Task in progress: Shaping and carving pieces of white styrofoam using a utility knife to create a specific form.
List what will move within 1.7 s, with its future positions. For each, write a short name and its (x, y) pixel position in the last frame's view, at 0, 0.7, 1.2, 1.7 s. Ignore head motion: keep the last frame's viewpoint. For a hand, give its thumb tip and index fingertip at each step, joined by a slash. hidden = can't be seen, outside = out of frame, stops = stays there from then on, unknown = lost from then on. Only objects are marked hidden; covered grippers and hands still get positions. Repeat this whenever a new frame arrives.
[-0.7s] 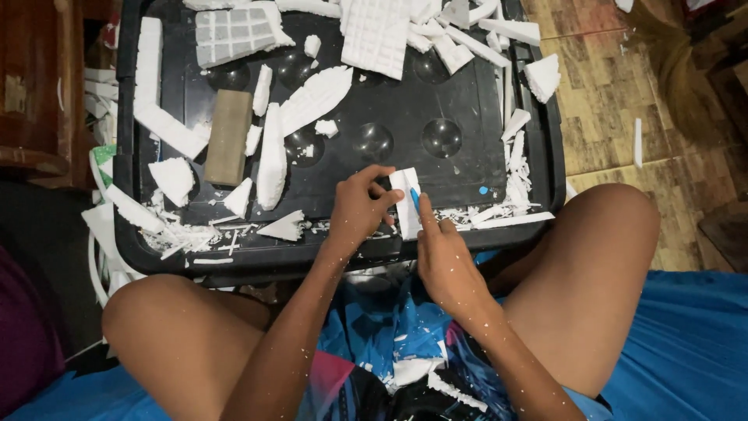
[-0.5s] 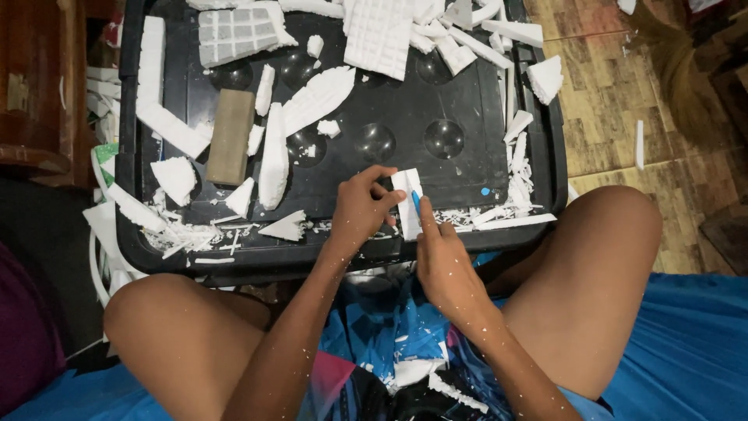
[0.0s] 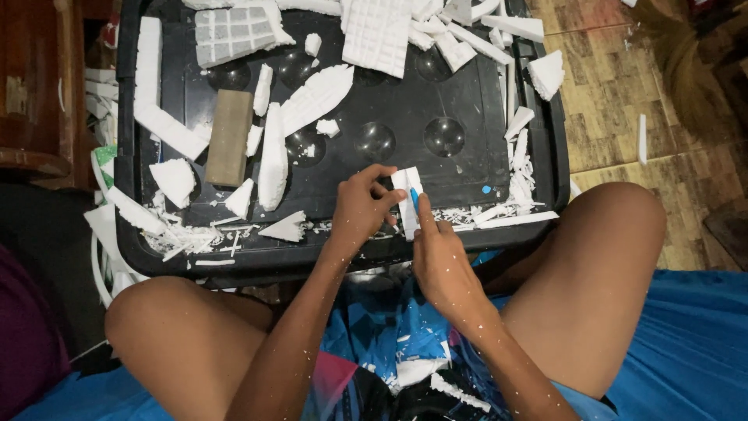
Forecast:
small rectangular white styrofoam piece: (408, 202) (414, 206) (415, 212) (442, 237)
blue utility knife: (417, 205) (436, 268) (484, 215) (478, 193)
left hand: (402, 194)/(392, 172) (402, 198)/(394, 176) (406, 206)/(405, 182) (435, 224)/(438, 192)
right hand: (418, 235)/(424, 196) (444, 316)/(447, 261) (475, 244)/(470, 229) (452, 195)/(459, 207)

